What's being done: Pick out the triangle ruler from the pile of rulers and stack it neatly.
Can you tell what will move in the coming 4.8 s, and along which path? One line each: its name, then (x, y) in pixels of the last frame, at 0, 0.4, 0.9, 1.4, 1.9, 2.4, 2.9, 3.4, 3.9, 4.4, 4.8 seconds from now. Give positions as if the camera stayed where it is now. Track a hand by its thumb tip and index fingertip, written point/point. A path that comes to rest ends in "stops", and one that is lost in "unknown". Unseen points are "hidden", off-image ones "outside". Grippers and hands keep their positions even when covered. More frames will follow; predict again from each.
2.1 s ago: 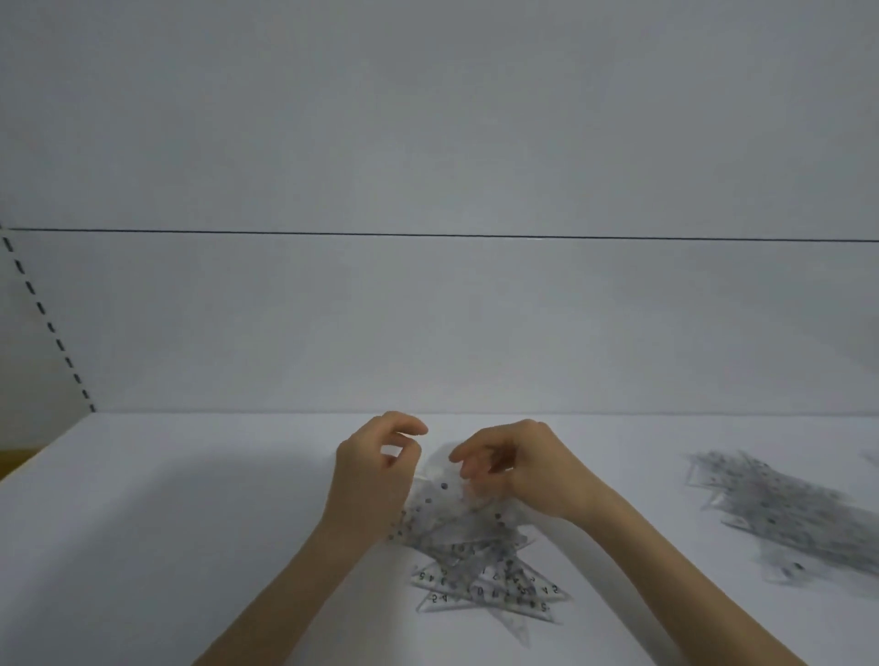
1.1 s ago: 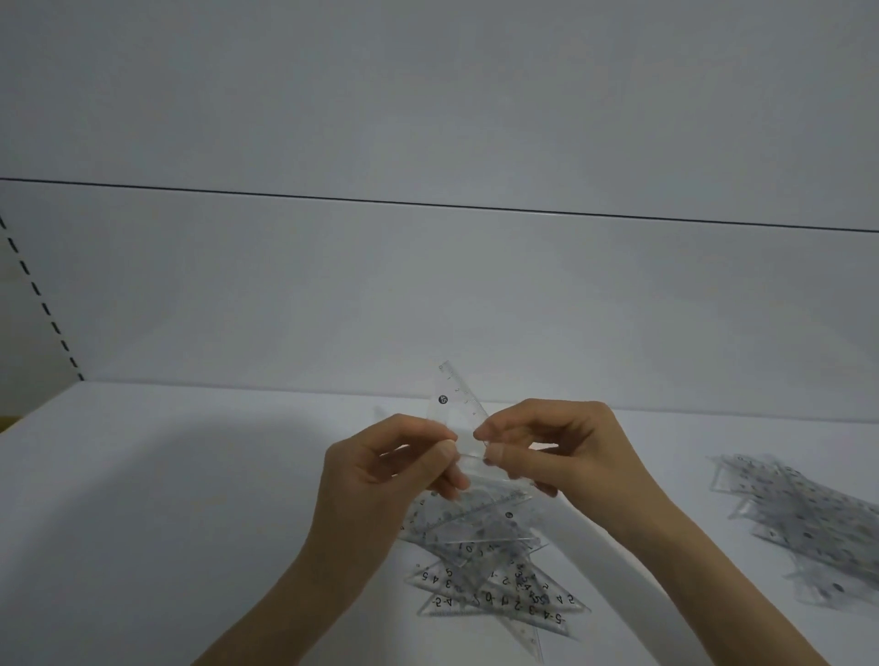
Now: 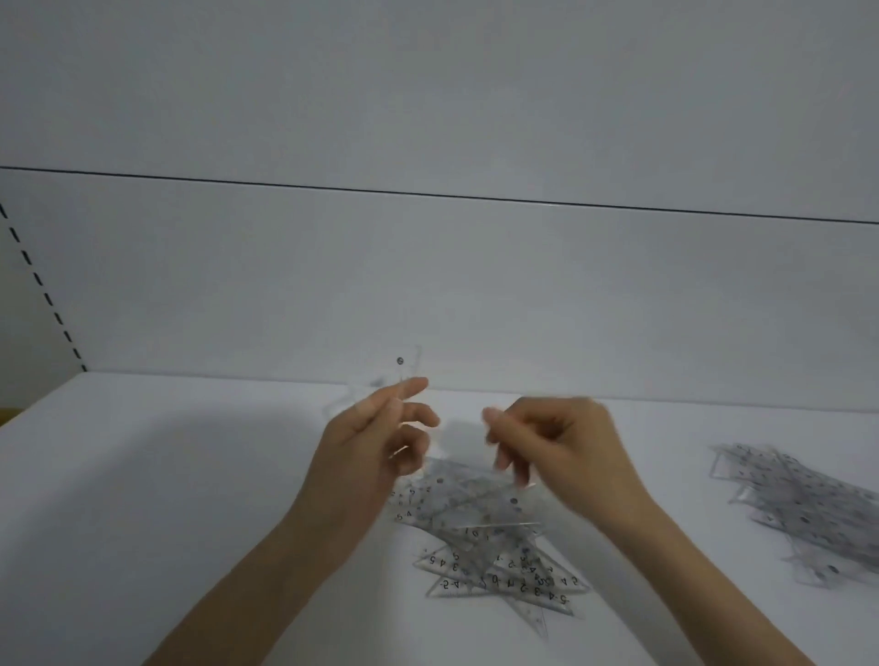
stack of clear triangle rulers: hidden hidden hidden (447, 458) (402, 434) (397, 435) (390, 431) (414, 434) (432, 450) (389, 433) (391, 433)
clear triangle ruler: (387, 394) (395, 406) (398, 414) hidden hidden hidden hidden hidden hidden hidden hidden
clear triangle ruler: hidden (469, 487) (487, 421) (454, 452) hidden hidden hidden hidden hidden hidden hidden
clear triangle ruler: hidden hidden hidden hidden hidden (475, 484) (477, 432) (486, 432) (444, 442) hidden hidden
clear triangle ruler: hidden hidden hidden hidden hidden hidden hidden hidden hidden (481, 496) (502, 454)
left hand: (404, 402)/(433, 391) (396, 404)/(428, 378) (395, 403)/(427, 385) (442, 407)/(487, 410) (413, 440)/(432, 400) (403, 418)/(432, 393) (396, 404)/(423, 384) (418, 406)/(449, 389) (437, 418)/(469, 390) (396, 398)/(409, 377) (393, 406)/(416, 378)
right hand: (485, 415)/(490, 451) (478, 483)/(478, 455) (525, 417)/(509, 423) (489, 431)/(485, 413) (483, 442)/(488, 437) (490, 495)/(493, 472) (510, 463)/(520, 454) (491, 477)/(499, 354) (416, 482)/(449, 379) (486, 497)/(498, 477) (518, 436)/(516, 436)

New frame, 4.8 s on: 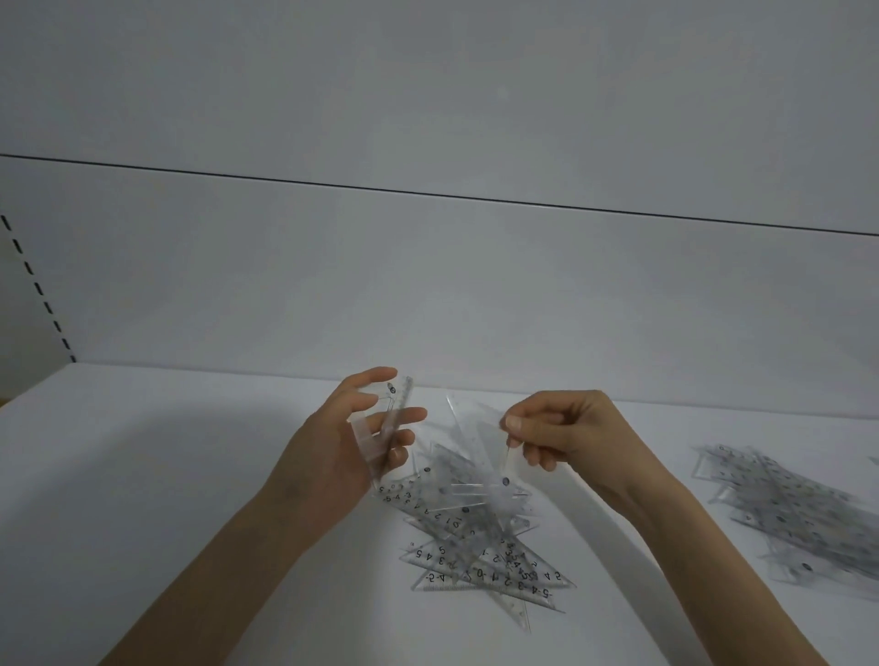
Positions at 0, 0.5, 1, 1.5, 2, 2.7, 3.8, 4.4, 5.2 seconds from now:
stack of clear triangle rulers: (380, 427) (412, 451) (421, 481) (393, 434) (371, 425) (397, 440) (399, 432) (379, 423) (376, 428)
clear triangle ruler: (489, 449) (489, 436) (431, 477) hidden hidden hidden hidden hidden hidden
clear triangle ruler: hidden hidden hidden (466, 487) (461, 477) (476, 412) hidden hidden hidden
left hand: (383, 401)/(406, 373) (424, 413)/(457, 411) (431, 409)/(473, 448) (398, 402)/(420, 394) (380, 388)/(393, 373) (407, 398)/(432, 398) (403, 420)/(421, 393) (404, 398)/(405, 374) (391, 403)/(398, 384)
right hand: (505, 432)/(503, 432) (512, 418)/(505, 418) (432, 451)/(420, 436) (486, 502)/(497, 477) (492, 491)/(486, 466) (525, 397)/(524, 420) (502, 390)/(496, 402) (511, 444)/(516, 435) (493, 433)/(500, 454)

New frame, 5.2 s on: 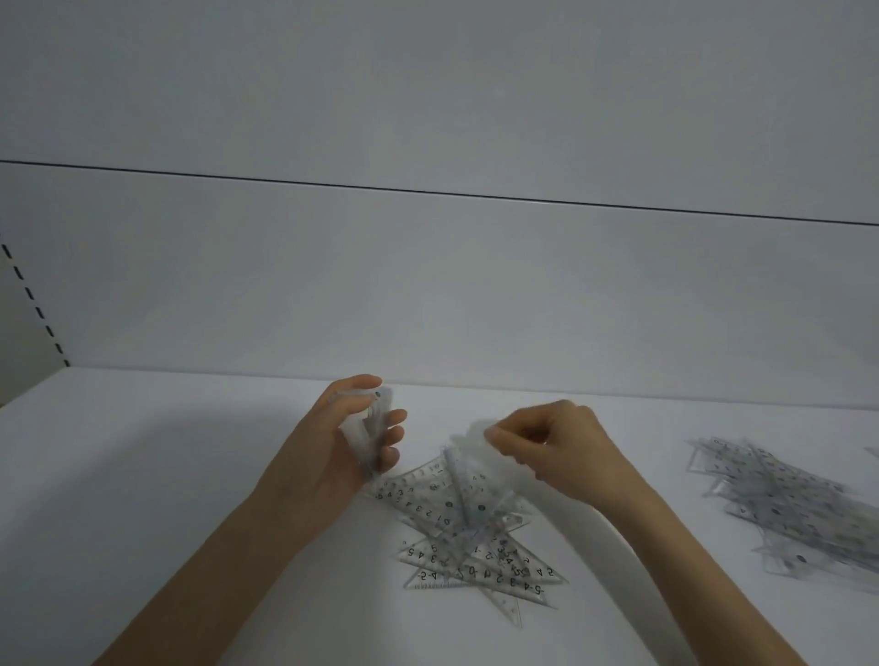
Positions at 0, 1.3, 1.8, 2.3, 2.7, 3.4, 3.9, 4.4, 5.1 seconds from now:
stack of clear triangle rulers: (367, 427) (392, 444) (408, 459) (413, 459) (383, 436) (401, 448) (372, 426) (368, 431) (364, 425)
clear triangle ruler: (479, 483) (494, 445) (487, 444) (486, 470) (495, 462) (407, 440) hidden hidden hidden
clear triangle ruler: hidden hidden hidden hidden hidden hidden (462, 484) (456, 495) (442, 438)
left hand: (381, 402)/(388, 382) (403, 419)/(432, 405) (417, 411)/(453, 427) (430, 445)/(455, 419) (394, 423)/(410, 395) (402, 397)/(445, 399) (400, 431)/(400, 384) (382, 414)/(394, 382) (377, 411)/(388, 381)
right hand: (484, 430)/(493, 451) (504, 423)/(502, 429) (496, 402)/(480, 398) (492, 392)/(473, 355) (501, 473)/(527, 460) (452, 422)/(439, 408) (476, 456)/(467, 418) (477, 502)/(457, 484) (477, 425)/(471, 429)

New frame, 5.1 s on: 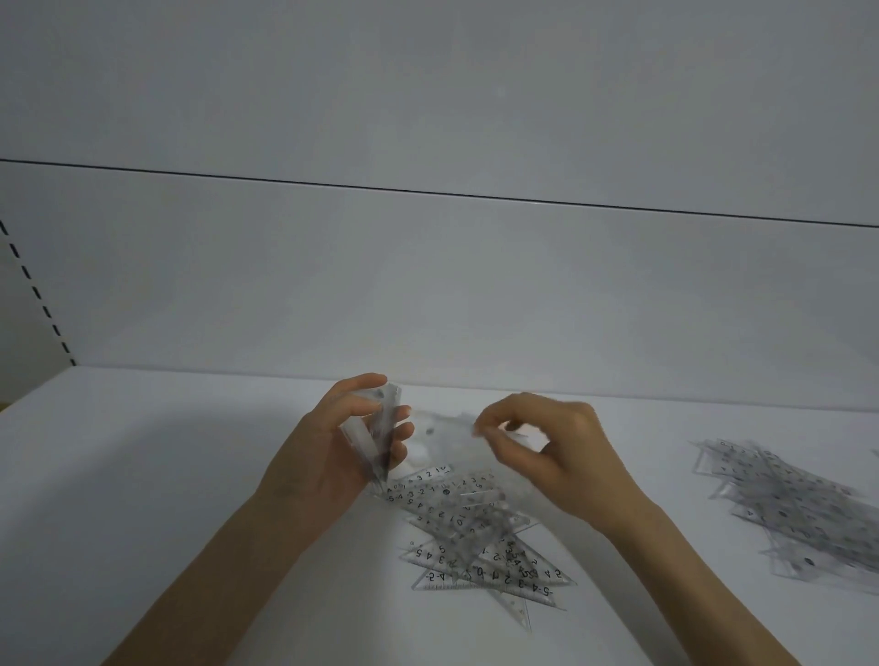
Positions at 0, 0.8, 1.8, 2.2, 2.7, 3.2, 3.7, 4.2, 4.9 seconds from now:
stack of clear triangle rulers: (372, 426) (411, 441) (379, 431) (412, 454) (398, 436) (369, 422) (367, 421) (375, 428) (390, 432)
clear triangle ruler: (450, 439) (420, 437) hidden hidden hidden hidden hidden hidden hidden
clear triangle ruler: hidden hidden (477, 419) (438, 436) hidden hidden hidden hidden hidden
clear triangle ruler with bold numbers: hidden hidden (440, 516) (440, 516) (440, 516) (440, 516) (440, 514) (466, 426) (400, 428)
left hand: (386, 412)/(396, 382) (421, 402)/(439, 382) (393, 395)/(397, 380) (437, 409)/(451, 403) (430, 419)/(424, 396) (387, 399)/(387, 368) (384, 397)/(383, 369) (389, 398)/(392, 373) (376, 375)/(416, 377)
right hand: (485, 427)/(479, 430) (423, 460)/(428, 447) (491, 419)/(484, 406) (442, 446)/(471, 381) (482, 470)/(480, 437) (483, 502)/(473, 490) (464, 533)/(451, 509) (511, 405)/(510, 424) (417, 449)/(421, 448)

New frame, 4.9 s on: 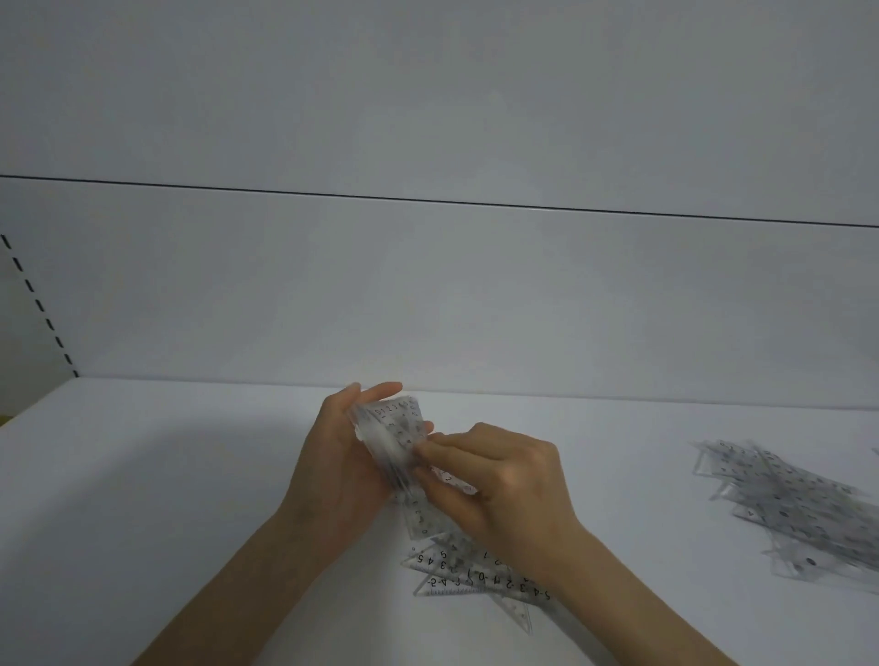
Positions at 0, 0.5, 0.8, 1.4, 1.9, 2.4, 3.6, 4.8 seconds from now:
stack of clear triangle rulers: (390, 438) (393, 434) (370, 426) (359, 422) (392, 440) (372, 431) (409, 454) (367, 433)
clear triangle ruler with numbers: hidden (457, 512) (457, 512) (458, 404) (401, 439) hidden hidden hidden
clear triangle ruler: hidden hidden hidden (466, 509) (466, 509) (466, 509) (443, 439) hidden
left hand: (375, 382)/(414, 383) (399, 409)/(413, 382) (371, 397)/(386, 377) (361, 386)/(368, 375) (397, 403)/(412, 380) (379, 410)/(386, 384) (415, 411)/(435, 398) (383, 398)/(381, 388)
right hand: (417, 454)/(420, 454) (481, 409)/(468, 403) (468, 535)/(449, 478) (505, 406)/(502, 427) (418, 454)/(420, 453) (483, 433)/(475, 431) (455, 464)/(462, 390) (466, 502)/(464, 460)

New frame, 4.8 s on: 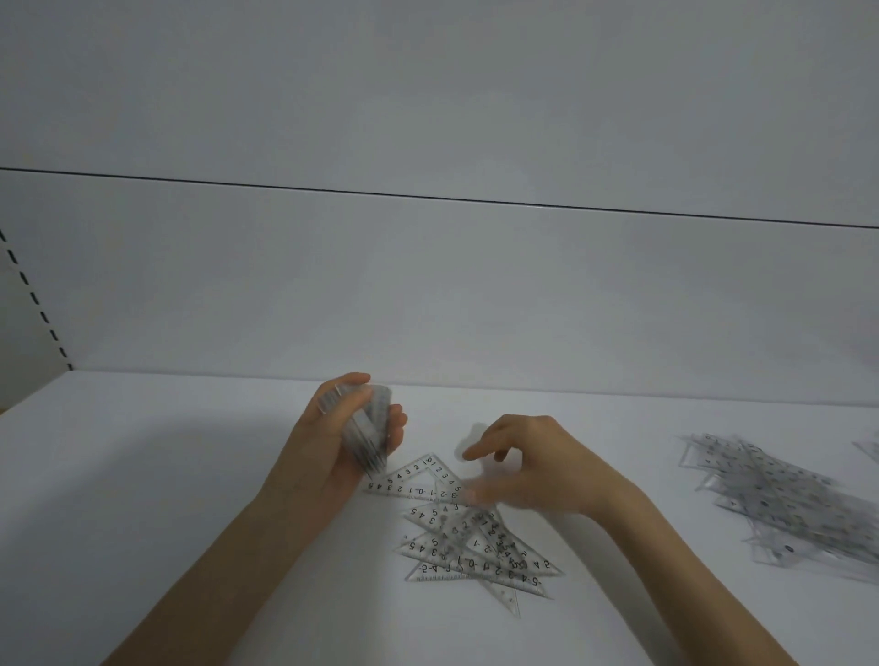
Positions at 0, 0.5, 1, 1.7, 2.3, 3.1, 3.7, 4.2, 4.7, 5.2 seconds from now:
stack of clear triangle rulers: (361, 424) (353, 418) (356, 420) (407, 450) (368, 430) (404, 453) (410, 449) (413, 446) (415, 451) (370, 431)
clear triangle ruler with bold numbers: (423, 482) (416, 491) (479, 368) (412, 444) hidden hidden hidden hidden hidden hidden
clear triangle ruler: hidden hidden (472, 499) (472, 499) (455, 489) (469, 389) (420, 438) (425, 436) (427, 441) hidden
left hand: (377, 390)/(375, 380) (363, 379)/(361, 371) (366, 373)/(374, 374) (428, 433)/(439, 404) (380, 404)/(388, 377) (412, 407)/(437, 404) (416, 446)/(452, 399) (420, 465)/(443, 396) (422, 472)/(448, 398) (382, 421)/(396, 377)
right hand: (457, 491)/(456, 451) (435, 482)/(449, 466) (520, 384)/(522, 385) (468, 424)/(473, 410) (471, 507)/(463, 484) (488, 389)/(475, 383) (457, 435)/(428, 402) (470, 415)/(450, 393) (467, 413)/(451, 388) (488, 557)/(457, 487)

